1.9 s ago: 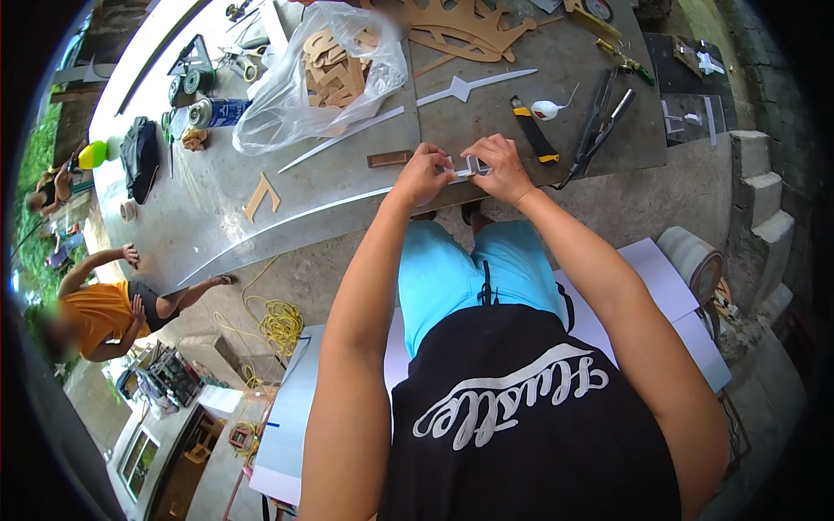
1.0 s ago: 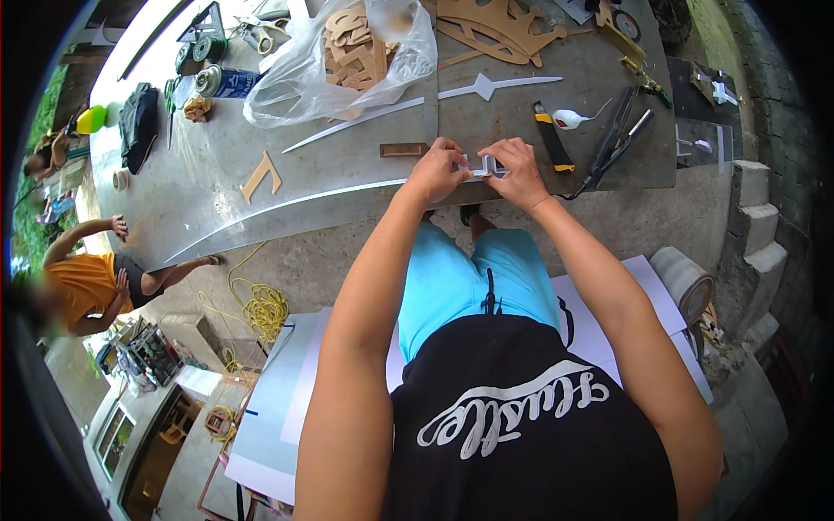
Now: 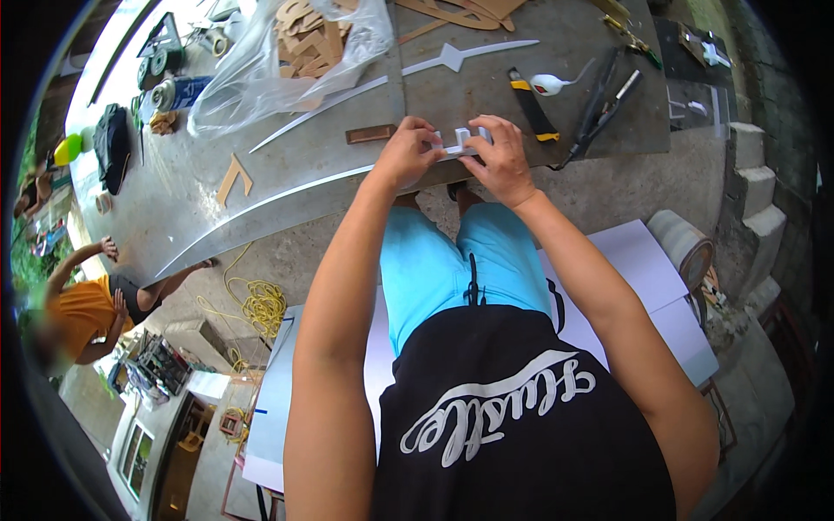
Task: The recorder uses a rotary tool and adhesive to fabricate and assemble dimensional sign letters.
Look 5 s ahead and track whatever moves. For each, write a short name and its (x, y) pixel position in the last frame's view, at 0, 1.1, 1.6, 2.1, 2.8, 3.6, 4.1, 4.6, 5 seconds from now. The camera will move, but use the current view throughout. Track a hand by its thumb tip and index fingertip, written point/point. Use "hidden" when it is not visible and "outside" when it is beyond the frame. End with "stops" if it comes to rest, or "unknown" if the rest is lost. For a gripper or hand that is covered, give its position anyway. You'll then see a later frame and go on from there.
white glue bottle with thin nozzle: (546, 83) (546, 83) (549, 81) (551, 84) (528, 123) stops
right hand: (468, 159)/(472, 148) (512, 149)/(524, 137) (534, 84)/(565, 68) (540, 81)/(551, 73) (527, 153)/(540, 145) (472, 167)/(469, 147) (472, 167)/(469, 148) (494, 174)/(495, 166) (513, 129)/(534, 107)

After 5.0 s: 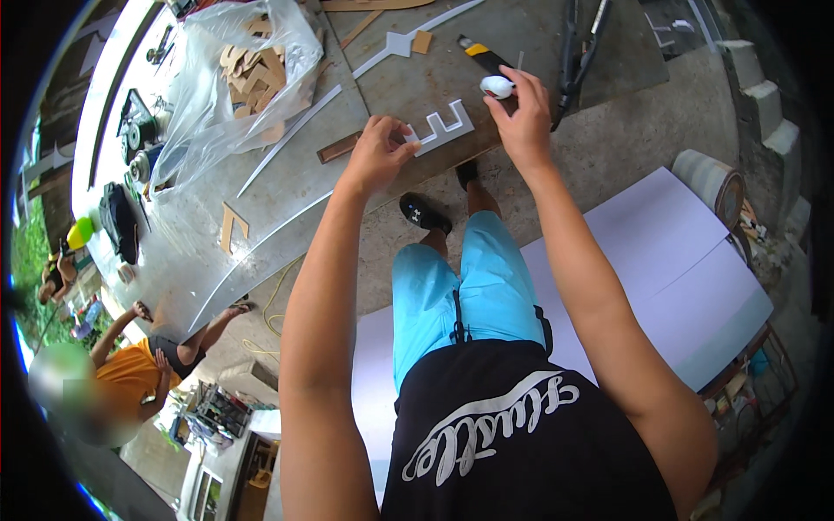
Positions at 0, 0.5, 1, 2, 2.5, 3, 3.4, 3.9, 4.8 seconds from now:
white letter E with long edging strip: (439, 130) (429, 126) (428, 124) (429, 124) (431, 125) (434, 125) (437, 129) (444, 133) (462, 123)
white glue bottle with thin nozzle: (496, 86) (508, 153) (490, 214) (491, 204) (492, 203) (505, 209) (502, 76) (468, 26) (468, 26)
left hand: (418, 145)/(406, 134) (407, 140)/(396, 131) (406, 136)/(396, 130) (407, 137)/(397, 131) (409, 139)/(398, 131) (411, 138)/(400, 131) (416, 142)/(405, 136) (424, 146)/(411, 139) (446, 139)/(434, 134)
right hand: (490, 98)/(503, 68) (494, 160)/(502, 128) (481, 220)/(489, 199) (481, 210)/(486, 193) (482, 207)/(486, 190) (493, 213)/(500, 193) (495, 87)/(500, 60) (470, 73)/(492, 43) (456, 126)/(479, 88)

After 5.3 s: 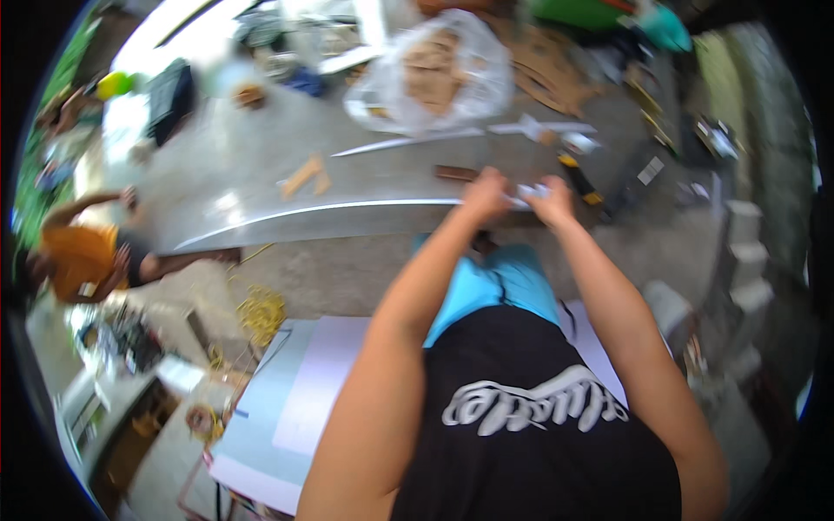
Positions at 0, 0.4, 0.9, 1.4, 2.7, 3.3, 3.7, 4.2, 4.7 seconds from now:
white letter E with long edging strip: (524, 197) (540, 191) (539, 185) stops
left hand: (509, 207)/(504, 197) (526, 201)/(520, 188) stops
right hand: (522, 196)/(542, 181) (537, 191)/(554, 175) (539, 185)/(554, 171) stops

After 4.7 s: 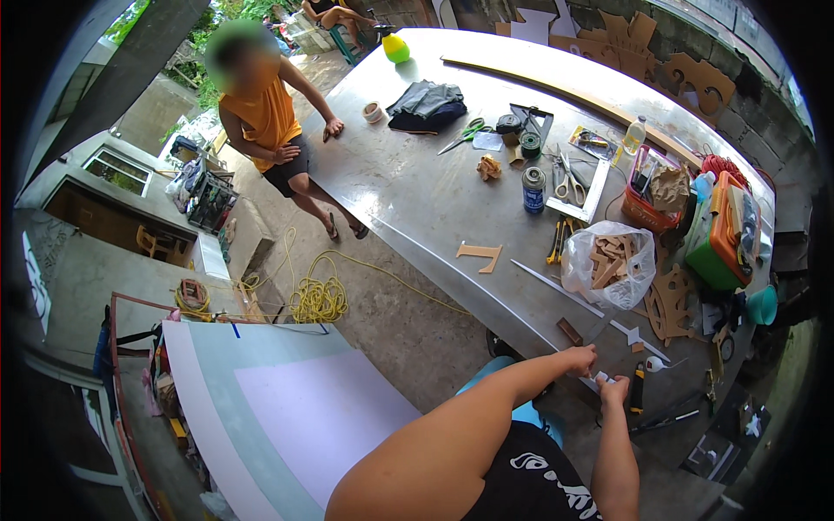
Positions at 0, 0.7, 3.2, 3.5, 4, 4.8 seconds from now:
left hand: (585, 381)/(587, 370) (570, 375)/(575, 364) (440, 272)/(450, 270) (442, 272)/(450, 270) (444, 270)/(460, 263) (467, 279)/(466, 279)
right hand: (598, 381)/(615, 377) (583, 375)/(606, 374) (590, 399)/(618, 393) (590, 400)/(618, 394) (589, 399)/(616, 392) (598, 398)/(622, 390)

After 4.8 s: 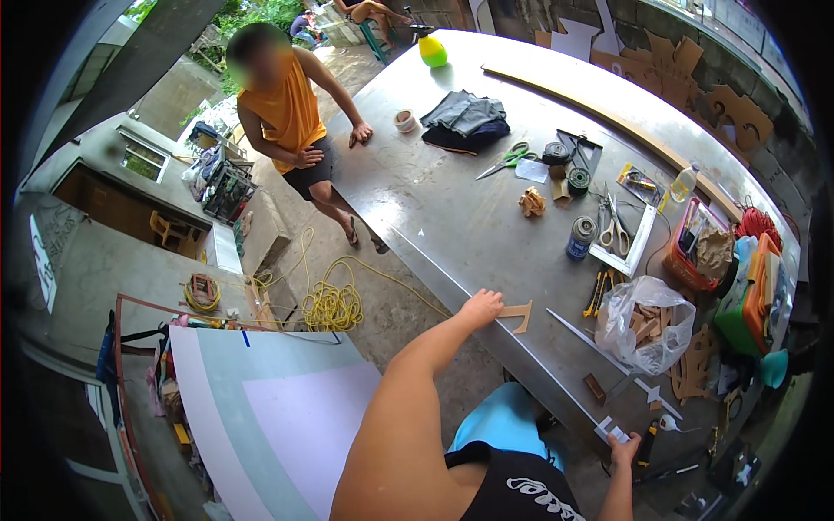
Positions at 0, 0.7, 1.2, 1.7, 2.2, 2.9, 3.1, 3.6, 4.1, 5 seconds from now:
brown cardboard letter L: (517, 314) (522, 320) (520, 316) (517, 314) (515, 314) (510, 320) (493, 304) stops
left hand: (493, 311)/(492, 310) (498, 319)/(505, 312) (490, 312)/(512, 308) (486, 326)/(494, 324) (486, 325)/(494, 322) (492, 327)/(515, 314) (510, 342)/(532, 330) (576, 424)/(585, 414) (576, 419)/(592, 418) (578, 418)/(591, 417)

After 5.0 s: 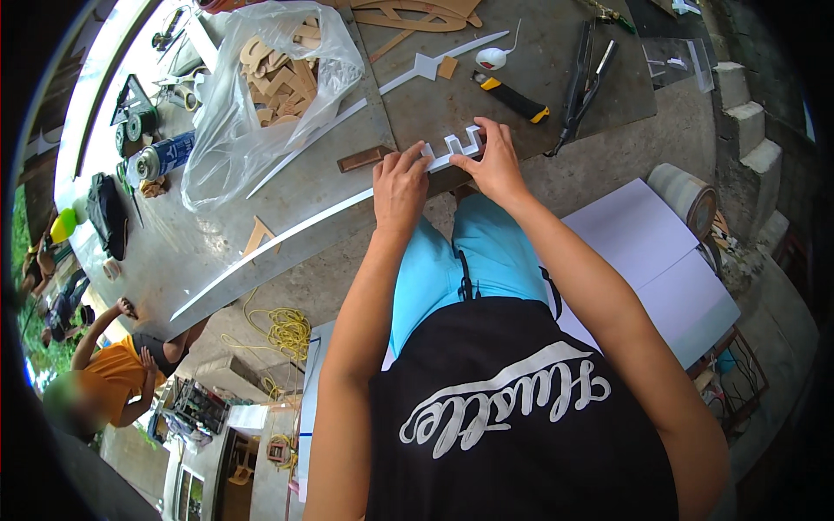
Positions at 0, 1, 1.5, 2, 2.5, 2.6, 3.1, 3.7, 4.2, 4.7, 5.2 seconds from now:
black hair straightener: (582, 86) (582, 86) (582, 86) (582, 86) (582, 86) (582, 86) (582, 86) (582, 86) (582, 86) (585, 89) (617, 197)
left hand: (420, 175)/(428, 157) (425, 172)/(418, 146) stops
right hand: (453, 159)/(478, 119) (454, 156)/(475, 117) (460, 158)/(471, 116) (453, 157)/(467, 109) (497, 140)/(504, 107) (537, 125)/(543, 98) (525, 153)/(527, 124) (463, 156)/(462, 118) (592, 106)/(576, 84) (578, 97)/(568, 88) (607, 180)/(604, 155)

